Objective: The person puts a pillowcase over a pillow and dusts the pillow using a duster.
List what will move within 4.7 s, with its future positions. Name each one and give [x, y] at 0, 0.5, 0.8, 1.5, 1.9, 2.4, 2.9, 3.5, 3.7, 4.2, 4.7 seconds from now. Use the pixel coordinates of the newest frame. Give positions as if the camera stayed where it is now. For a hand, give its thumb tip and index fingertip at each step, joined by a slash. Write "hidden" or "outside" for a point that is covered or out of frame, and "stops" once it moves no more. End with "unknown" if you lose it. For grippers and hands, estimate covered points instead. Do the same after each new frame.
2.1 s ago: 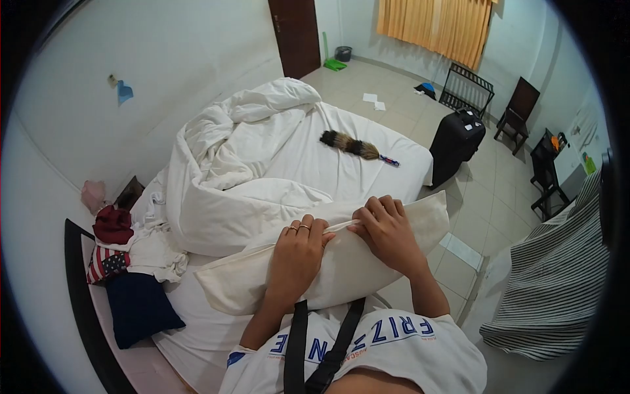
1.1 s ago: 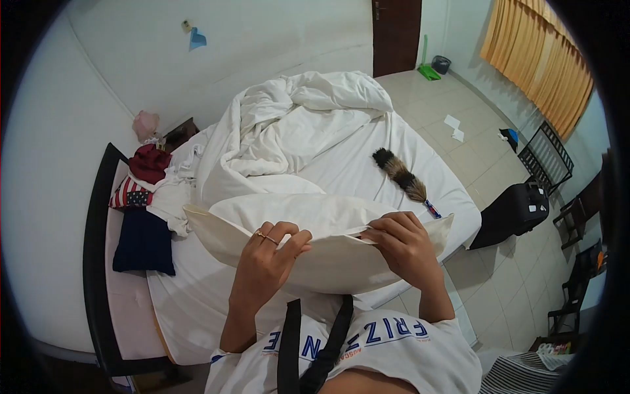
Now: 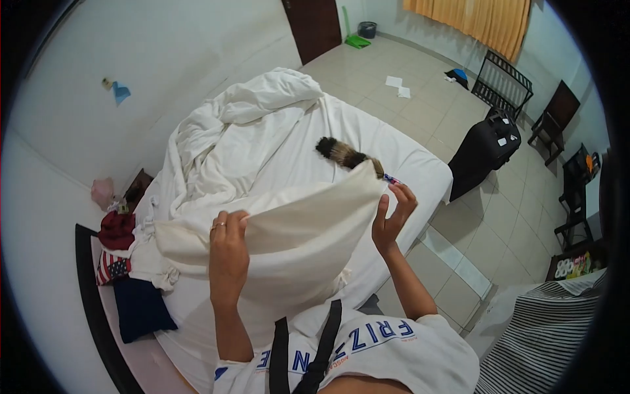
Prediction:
white pillow in pillowcase: [281, 246] [306, 201] [295, 201] [293, 359] [350, 389] outside [353, 371] [352, 329] [339, 339] [359, 357] [338, 336]
black and brown feather duster: [352, 159] [352, 159] [362, 168] [467, 261] [427, 341] [433, 347] [470, 328] [328, 307] [295, 365] [475, 303] [404, 300]
left hand: [245, 224]/[243, 216] [275, 195]/[262, 198] [270, 197]/[258, 200] [309, 313]/[294, 304] [411, 368]/[416, 357] [408, 370]/[423, 368] [369, 346]/[357, 327] [331, 293]/[323, 278] [318, 287]/[314, 274] [336, 308]/[345, 293] [249, 317]/[251, 309]
right hand: [384, 197]/[389, 188] [386, 191]/[392, 174] [384, 206]/[390, 201] [434, 311]/[427, 315] [418, 386]/[422, 381] [433, 391]/[434, 388] [435, 375]/[439, 372] [366, 371]/[378, 364] [355, 371]/[366, 364] [429, 363]/[429, 356] [404, 323]/[400, 328]

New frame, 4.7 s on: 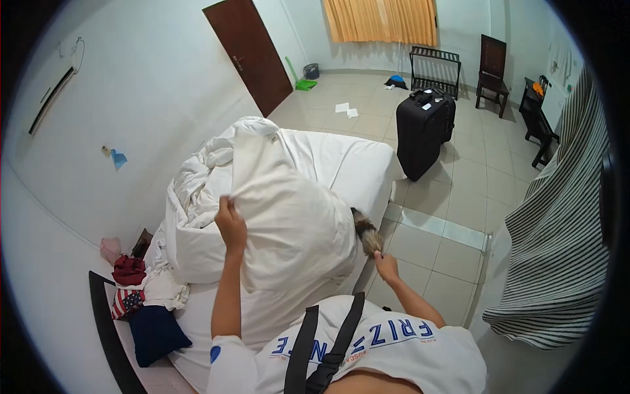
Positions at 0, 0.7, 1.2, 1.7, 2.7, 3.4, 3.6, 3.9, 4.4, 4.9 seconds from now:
white pillow in pillowcase: [290, 222] [276, 282] [275, 295] [265, 250] [266, 227] [282, 257] [281, 269] [283, 264] [281, 266] [277, 241]
black and brown feather duster: [366, 231] [342, 219] [303, 239] [245, 273] [293, 202] [252, 303] [308, 239] [312, 165] [337, 215] [278, 285]
left hand: [226, 200]/[228, 200] [221, 320]/[223, 322] [248, 323]/[247, 325] [266, 319]/[265, 319] [223, 216]/[239, 210] [252, 308]/[251, 313] [268, 318]/[258, 324] [269, 321]/[262, 329] [268, 318]/[269, 328] [241, 279]/[252, 271]
right hand: [374, 249]/[377, 260] [355, 236]/[364, 239] [334, 256]/[344, 257] [302, 255]/[307, 248] [340, 256]/[342, 250] [312, 279]/[310, 267] [349, 257]/[354, 254] [346, 201]/[350, 204] [354, 237]/[361, 242] [335, 278]/[337, 270]

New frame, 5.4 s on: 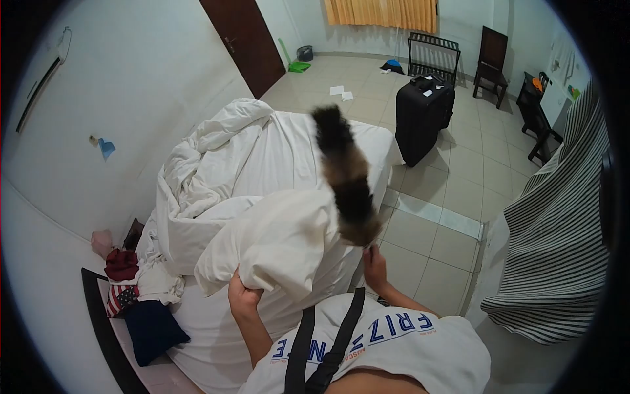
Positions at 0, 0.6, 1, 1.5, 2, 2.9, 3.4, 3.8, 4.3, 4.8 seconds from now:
white pillow in pillowcase: [276, 239] [277, 236] [280, 251] [293, 194] [272, 147] [260, 174] [258, 223] [260, 216] [267, 215] [271, 212]
black and brown feather duster: [349, 187] [358, 210] [374, 234] [345, 166] [395, 190] [358, 176] [322, 172] [237, 277] [243, 288] [243, 254]
left hand: [240, 261]/[252, 254] [225, 258]/[237, 252] [221, 259]/[214, 263] [263, 156]/[265, 136] [198, 115]/[198, 98] [202, 161]/[202, 152] [213, 232]/[217, 228] [225, 225]/[229, 222] [232, 219]/[237, 214] [238, 217]/[243, 212]
right hand: [363, 252]/[366, 251] [371, 259]/[373, 260] [377, 268]/[380, 272] [344, 221]/[338, 226] [380, 246]/[382, 245] [344, 244]/[347, 235] [351, 232]/[356, 235] [318, 271]/[319, 262] [329, 276]/[329, 266] [344, 261]/[343, 252]

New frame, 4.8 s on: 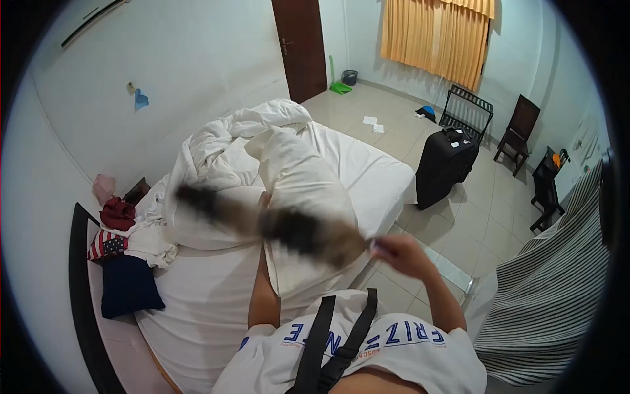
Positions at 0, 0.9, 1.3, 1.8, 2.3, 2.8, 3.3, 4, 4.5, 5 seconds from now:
white pillow in pillowcase: [305, 202] [311, 210] [287, 237] [279, 224] [271, 256] [275, 258] [278, 230] [288, 229] [277, 250] [282, 257]
black and brown feather duster: [281, 227] [264, 307] [325, 208] [259, 243] [340, 198] [353, 226] [223, 258] [275, 239] [261, 215] [338, 184]
left hand: [273, 197]/[279, 195] [279, 218]/[285, 214] [261, 261]/[267, 256] [240, 283]/[245, 278] [224, 278]/[230, 269] [219, 285]/[222, 295] [237, 270]/[230, 264] [246, 276]/[241, 271] [230, 251]/[237, 252] [230, 285]/[236, 289]
right hand: [375, 254]/[373, 248] [354, 279]/[351, 266] [369, 248]/[374, 247] [333, 256]/[336, 251] [362, 238]/[368, 243] [369, 248]/[375, 256] [303, 255]/[305, 247] [340, 252]/[345, 249] [326, 252]/[330, 247] [360, 212]/[365, 219]

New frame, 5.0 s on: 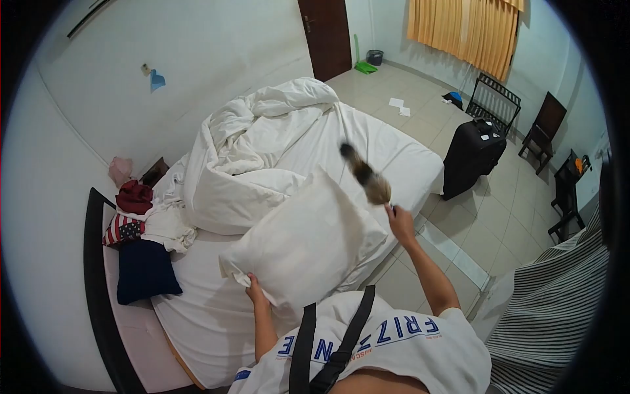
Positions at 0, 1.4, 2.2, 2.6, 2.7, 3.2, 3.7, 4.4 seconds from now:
white pillow in pillowcase: [303, 244] [306, 239] [303, 230] [311, 235] [312, 236] [314, 248] [304, 239] [304, 248]
black and brown feather duster: [365, 174] [385, 191] [334, 188] [395, 198] [394, 182] [379, 213] [278, 292] [317, 207]
left hand: [249, 272]/[255, 274] [262, 270]/[272, 273] [258, 256]/[273, 249] [262, 268]/[276, 265] [263, 270]/[277, 267] [269, 286]/[279, 286] [261, 278]/[267, 270] [272, 256]/[270, 252]
right hand: [387, 205]/[391, 212] [392, 240]/[394, 247] [377, 250]/[382, 248] [396, 227]/[398, 231] [395, 225]/[398, 228] [389, 247]/[393, 250] [342, 275]/[347, 267] [370, 242]/[377, 240]

